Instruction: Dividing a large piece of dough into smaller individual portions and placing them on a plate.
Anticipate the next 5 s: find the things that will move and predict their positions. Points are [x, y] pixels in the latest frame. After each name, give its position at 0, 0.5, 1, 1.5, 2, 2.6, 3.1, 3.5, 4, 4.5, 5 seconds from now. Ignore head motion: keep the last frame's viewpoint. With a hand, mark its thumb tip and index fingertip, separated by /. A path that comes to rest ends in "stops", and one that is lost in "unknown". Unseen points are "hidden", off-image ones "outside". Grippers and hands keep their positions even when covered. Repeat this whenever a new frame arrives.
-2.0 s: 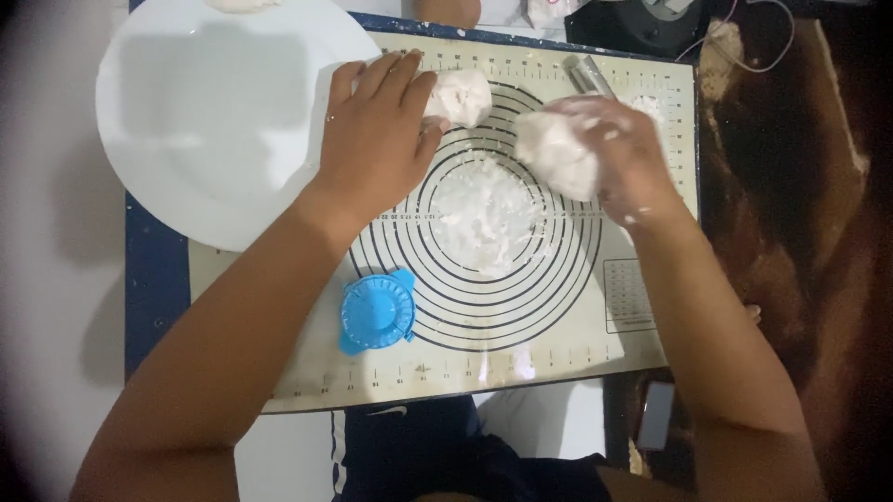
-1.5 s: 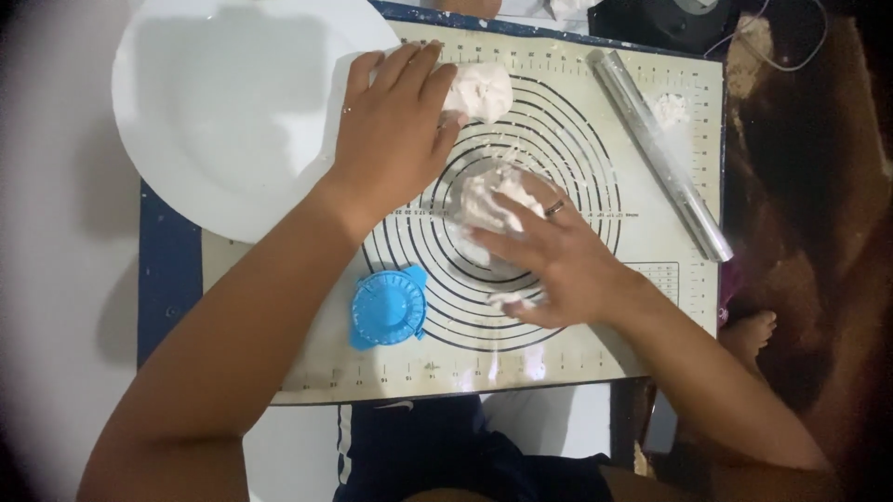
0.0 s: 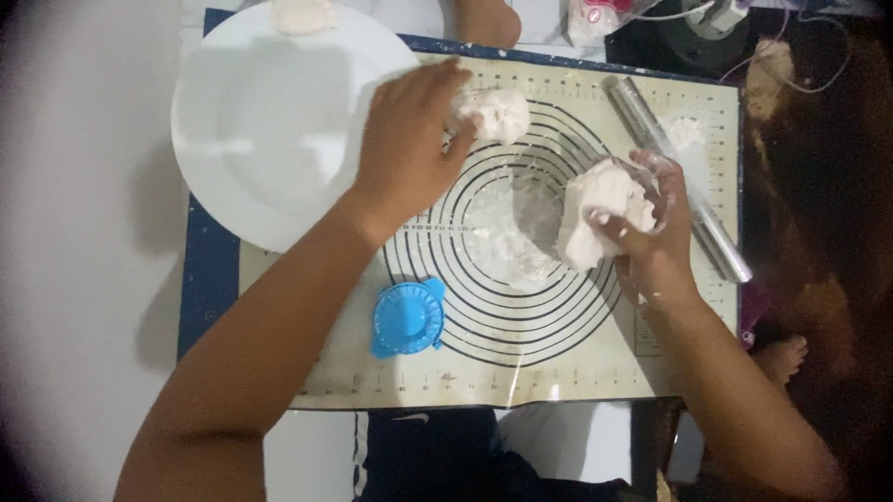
large sticky lump of white dough: [600, 212] [519, 239] [529, 240] [560, 232] [516, 238] [511, 232] [516, 225] [552, 194] [540, 183] [546, 191] [529, 226]
left hand: [473, 120]/[469, 74] [361, 52]/outside [318, 50]/outside [548, 230]/[560, 182] [479, 185]/[524, 128] [445, 135]/[463, 103] [442, 141]/[467, 109] [444, 143]/[467, 118] [449, 148]/[473, 126] stops
right hand: [592, 215]/[636, 157] [515, 304]/[500, 219] [534, 278]/[527, 177] [624, 197]/[632, 145] [519, 289]/[510, 214] [493, 263]/[508, 213] [491, 247]/[512, 213] [546, 203]/[540, 169] [546, 243]/[532, 184] [542, 208]/[545, 168] [531, 274]/[529, 182]

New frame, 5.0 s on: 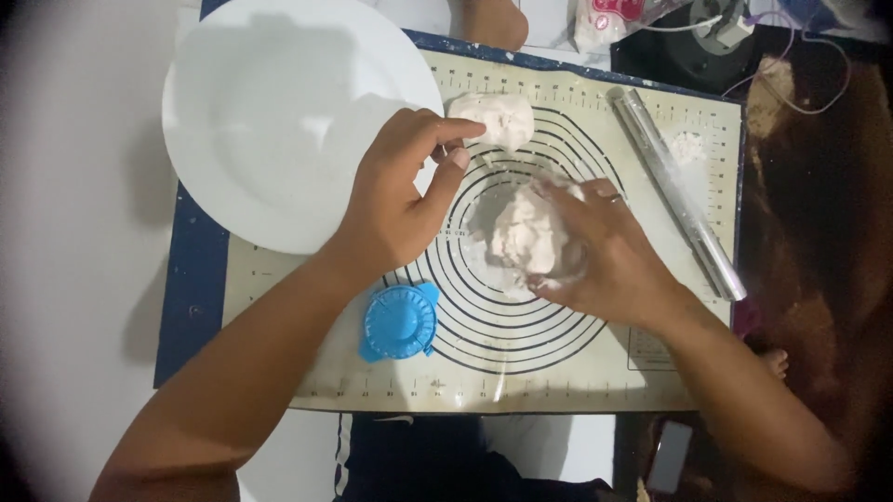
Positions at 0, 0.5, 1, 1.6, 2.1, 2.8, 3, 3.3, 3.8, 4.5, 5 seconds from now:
large sticky lump of white dough: [530, 231] [488, 241] [494, 234] [494, 216] [496, 213] [542, 243] [557, 260] [563, 260] [565, 293] [671, 229] [551, 232]
left hand: [458, 151]/[483, 130] [461, 152]/[489, 135] [450, 146]/[478, 129] [445, 135]/[477, 122] [461, 148]/[488, 131] [458, 156]/[480, 145] [456, 156]/[477, 144] [463, 161]/[484, 149] [466, 167]/[485, 158] stops
right hand: [530, 281]/[532, 187] [479, 274]/[455, 225] [477, 250]/[473, 222] [475, 223]/[491, 201] [473, 213]/[493, 201] [563, 305]/[540, 234] [577, 312]/[572, 248] [566, 307]/[565, 232] [571, 351]/[544, 273] [696, 242]/[662, 207] [535, 306]/[536, 227]

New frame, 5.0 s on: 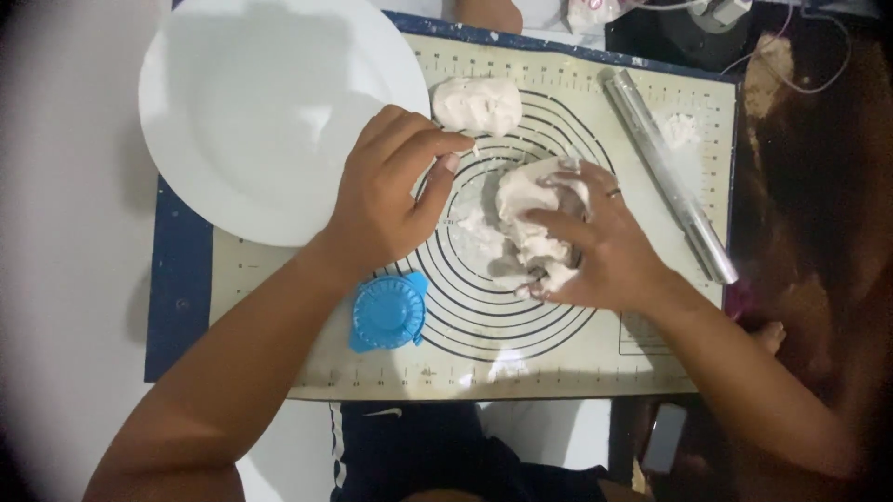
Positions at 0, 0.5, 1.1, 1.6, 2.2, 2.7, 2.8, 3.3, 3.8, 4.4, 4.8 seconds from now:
large sticky lump of white dough: [539, 220] [511, 213] [614, 159] [516, 235] [495, 246] [621, 151] [596, 162] [505, 263] [567, 195] [487, 244] [478, 246]
left hand: [451, 156]/[468, 148] [448, 155]/[468, 146] [448, 161]/[469, 151] [443, 159]/[463, 148] [440, 147]/[472, 139] [445, 155]/[463, 148] [444, 157]/[463, 151] [442, 149]/[461, 143] [435, 150]/[460, 145] [436, 145]/[457, 141] [436, 138]/[455, 133]
right hand: [524, 295]/[523, 216] [496, 247]/[490, 200] [627, 123]/[605, 100] [530, 264]/[531, 163] [484, 262]/[489, 215] [655, 145]/[650, 108] [616, 192]/[615, 130] [485, 290]/[479, 219] [539, 225]/[532, 197] [510, 282]/[493, 206] [469, 272]/[476, 220]

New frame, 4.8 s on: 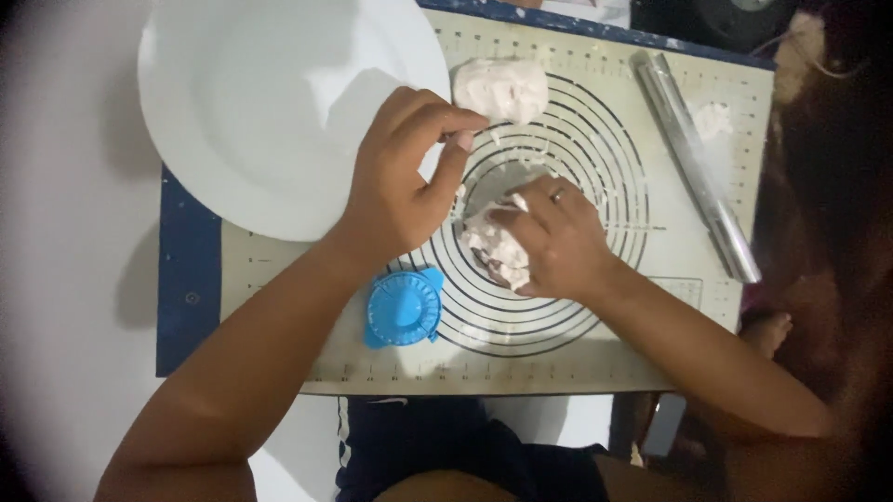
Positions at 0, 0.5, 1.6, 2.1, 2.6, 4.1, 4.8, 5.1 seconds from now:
large sticky lump of white dough: [497, 243] [594, 187] [624, 184] [554, 208] [712, 154] [517, 240] stops
left hand: [465, 135]/[485, 129] [462, 146]/[486, 141] [476, 140]/[498, 137] stops
right hand: [487, 269]/[495, 215] [606, 180]/[588, 126] [655, 152]/[647, 136] [533, 222]/[553, 163] [800, 124]/[759, 101] [537, 221]/[551, 219] [539, 228]/[555, 227] [535, 227]/[575, 237]

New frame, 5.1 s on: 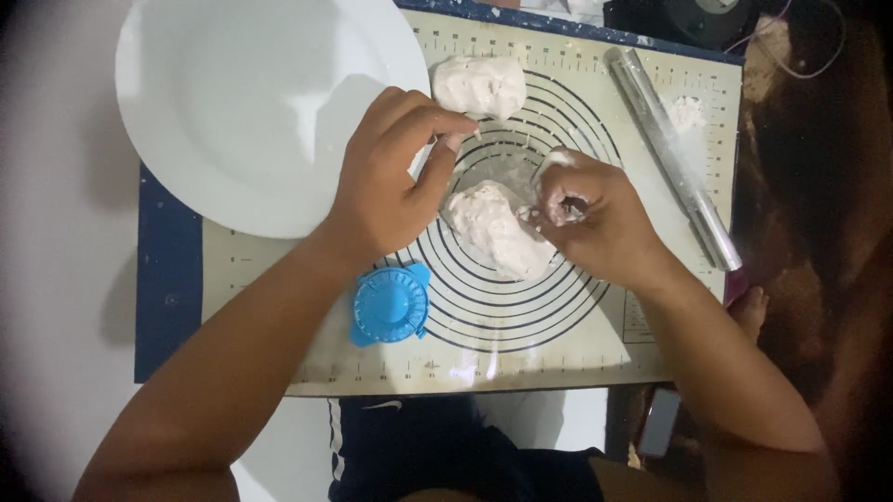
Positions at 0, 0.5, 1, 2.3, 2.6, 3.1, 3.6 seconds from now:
right hand: [517, 216]/[556, 223] [490, 275]/[510, 209] [497, 291]/[519, 206] [543, 244]/[515, 212] [553, 221]/[529, 196] [552, 223]/[533, 207] [526, 237]/[525, 209]

